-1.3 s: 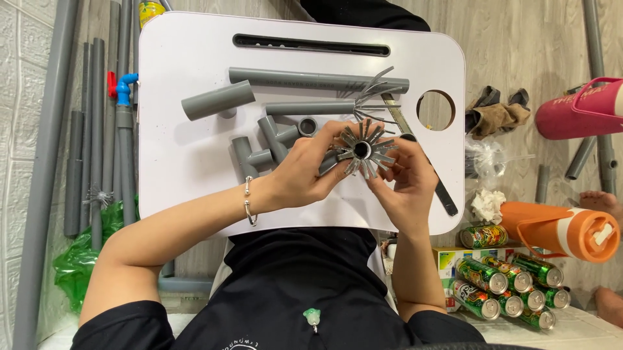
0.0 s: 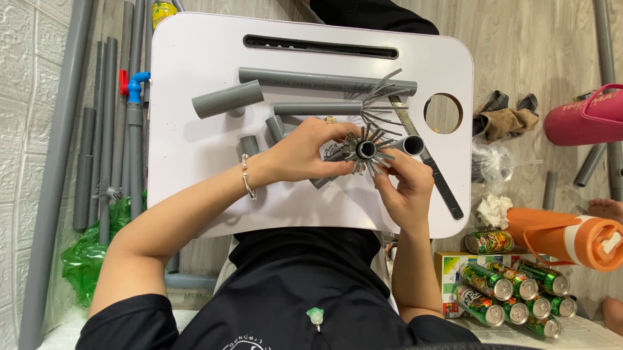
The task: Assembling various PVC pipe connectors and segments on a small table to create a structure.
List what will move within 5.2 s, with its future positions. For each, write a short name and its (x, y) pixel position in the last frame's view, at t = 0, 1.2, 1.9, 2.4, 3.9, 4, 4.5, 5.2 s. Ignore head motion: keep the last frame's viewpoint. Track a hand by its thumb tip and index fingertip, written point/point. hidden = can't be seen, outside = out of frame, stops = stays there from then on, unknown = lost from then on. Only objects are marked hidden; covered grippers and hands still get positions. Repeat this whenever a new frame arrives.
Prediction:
gray PVC pipe assembly with flared, fringed ends: (360, 153) (348, 153) (347, 150) (338, 120) (365, 154) stops
left hand: (355, 163)/(362, 141) (347, 169)/(350, 150) (344, 166)/(348, 146) (342, 120)/(345, 103) (364, 167)/(369, 143) (364, 168)/(370, 143) (362, 167)/(368, 141) (363, 164)/(359, 138)
right hand: (373, 163)/(374, 145) (365, 165)/(356, 133) (362, 162)/(359, 128) (350, 164)/(367, 128) (387, 175)/(398, 135) (376, 167)/(381, 138) (366, 167)/(373, 133) (351, 166)/(392, 140)

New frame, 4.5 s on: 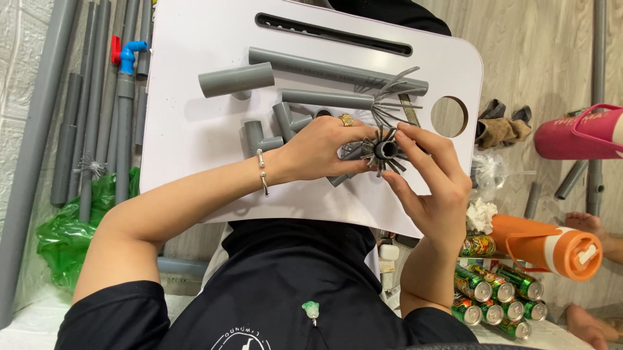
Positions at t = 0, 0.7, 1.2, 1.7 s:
left hand: (374, 166)/(383, 140) (373, 162)/(372, 135) (375, 172)/(378, 141) (373, 183)/(398, 124)
right hand: (382, 166)/(395, 133) (364, 163)/(409, 141) (419, 164)/(446, 141) (379, 178)/(384, 164)

